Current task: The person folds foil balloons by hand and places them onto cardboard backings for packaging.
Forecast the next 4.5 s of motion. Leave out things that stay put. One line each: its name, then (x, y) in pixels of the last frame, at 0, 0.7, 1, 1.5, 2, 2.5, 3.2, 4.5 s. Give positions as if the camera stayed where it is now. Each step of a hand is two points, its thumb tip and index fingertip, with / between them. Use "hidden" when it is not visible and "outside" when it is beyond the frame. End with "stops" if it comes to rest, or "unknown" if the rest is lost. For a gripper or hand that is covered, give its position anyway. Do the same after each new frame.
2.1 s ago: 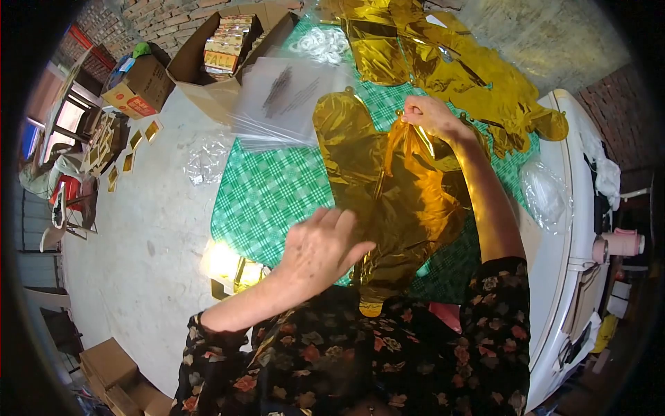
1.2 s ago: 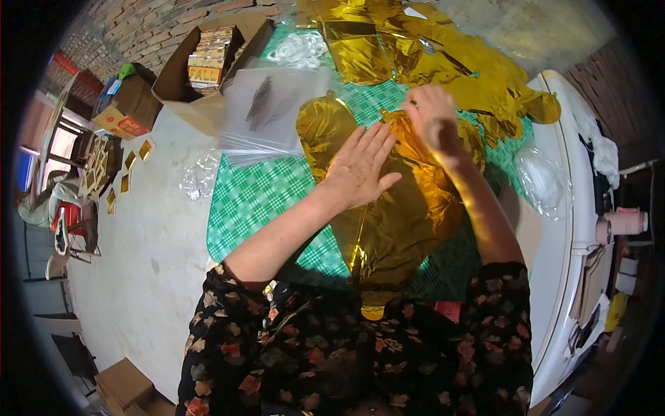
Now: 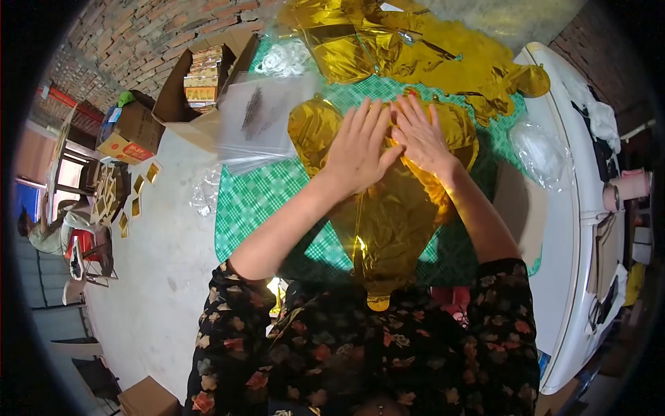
left hand: (398, 151)/(385, 109) (424, 142)/(411, 107) (425, 148)/(416, 114) (425, 147)/(416, 115) (424, 148)/(407, 122) (426, 149)/(401, 129) (414, 144)/(413, 111) (421, 139)/(422, 110)
right hand: (393, 133)/(392, 103) (417, 128)/(423, 100) (455, 117)/(465, 102) (460, 111)/(467, 108) (428, 92)/(430, 100) (433, 128)/(437, 116) (429, 134)/(428, 115) (429, 140)/(426, 120)

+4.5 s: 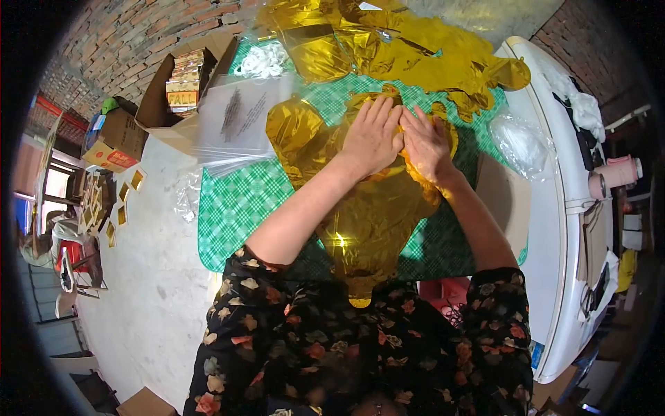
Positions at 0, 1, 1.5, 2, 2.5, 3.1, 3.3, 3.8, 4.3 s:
left hand: (399, 135)/(399, 106) (394, 141)/(391, 111) (394, 140)/(391, 111) (393, 141)/(391, 111) (392, 145)/(395, 119) (393, 145)/(401, 118) (393, 141)/(395, 115) (391, 142)/(394, 117) (389, 142)/(385, 114)
right hand: (407, 135)/(404, 115) (419, 114)/(424, 99) (446, 133)/(452, 132) (440, 117)/(442, 108) (406, 111)/(411, 92) (403, 167)/(406, 139) (404, 167)/(405, 140) (402, 166)/(404, 139) (397, 166)/(401, 142)

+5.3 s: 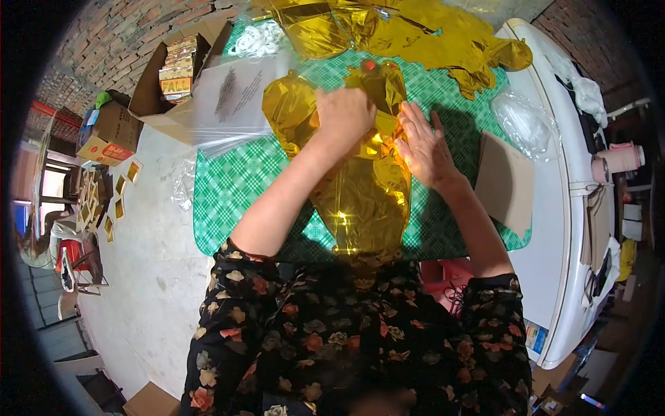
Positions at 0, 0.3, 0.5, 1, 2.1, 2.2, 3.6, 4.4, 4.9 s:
left hand: (373, 109)/(353, 110) (389, 94)/(385, 69) (411, 116)/(412, 94) (400, 114)/(406, 93) (399, 122)/(408, 98) (398, 122)/(408, 98) (393, 147)/(392, 116) unknown
right hand: (399, 141)/(403, 119) (398, 142)/(402, 118) (397, 142)/(402, 118) (399, 144)/(402, 115) (392, 226)/(396, 177) (391, 226)/(396, 178) (386, 260)/(397, 207) (409, 128)/(408, 105) (402, 118)/(399, 96)

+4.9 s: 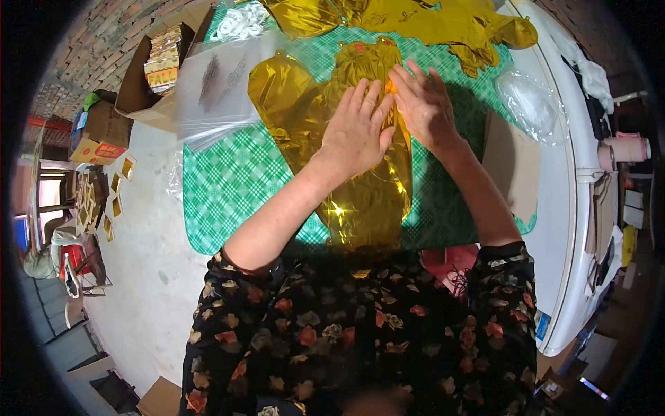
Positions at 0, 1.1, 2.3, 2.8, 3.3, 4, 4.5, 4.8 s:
left hand: (390, 130)/(390, 94) (391, 130)/(388, 95) (272, 150)/(277, 140) (292, 108)/(292, 113) (310, 93)/(316, 100) (338, 126)/(331, 88) (353, 133)/(342, 94) (355, 134)/(342, 92)
right hand: (400, 97)/(396, 74) (406, 147)/(406, 115) (371, 98)/(369, 81) (369, 101)/(367, 82) (368, 102)/(366, 84) (383, 97)/(381, 69) (384, 96)/(391, 61) (384, 101)/(389, 66)

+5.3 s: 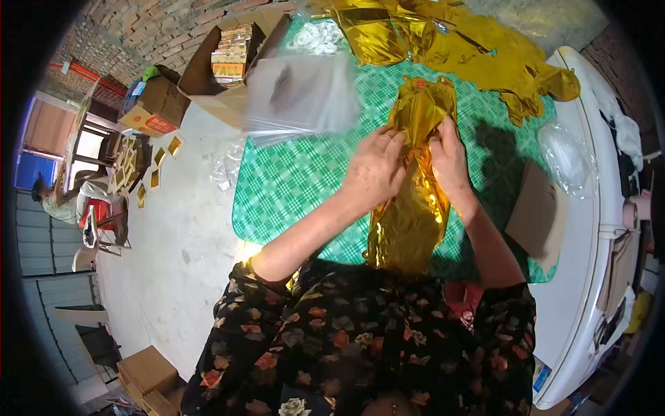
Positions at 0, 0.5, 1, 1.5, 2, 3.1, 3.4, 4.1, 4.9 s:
gold foil balloon: (412, 175) (412, 176) (409, 174) (410, 176) (406, 185) (392, 181) (396, 175) stops
left hand: (404, 168)/(404, 132) (405, 170)/(399, 156) (389, 134)/(389, 113) (404, 165)/(404, 116) (406, 166)/(394, 137) (381, 172)/(376, 149) (376, 174)/(379, 150) stops
right hand: (432, 139)/(435, 117) (425, 144)/(428, 118) (423, 141)/(427, 112) (421, 143)/(422, 121) (417, 138)/(418, 125) (425, 137)/(421, 112) (426, 136)/(421, 116) (403, 168)/(400, 156) (425, 207)/(436, 178)

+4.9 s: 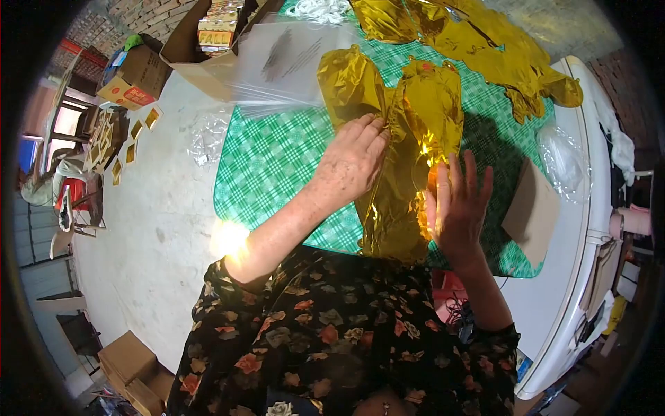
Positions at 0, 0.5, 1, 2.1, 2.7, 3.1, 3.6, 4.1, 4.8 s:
left hand: (377, 156)/(388, 130) (376, 158)/(386, 131) (378, 155)/(387, 130) (378, 154)/(389, 128) (375, 157)/(388, 128) (377, 157)/(391, 128) (436, 146)/(450, 116) (441, 145)/(447, 113) (431, 146)/(435, 113)
right hand: (427, 196)/(443, 167) (423, 188)/(441, 160) (423, 189)/(441, 158) (455, 153)/(466, 128) (455, 152)/(463, 126) (472, 153)/(485, 131) (492, 153)/(506, 151) (495, 140)/(503, 146) (487, 131)/(491, 120)

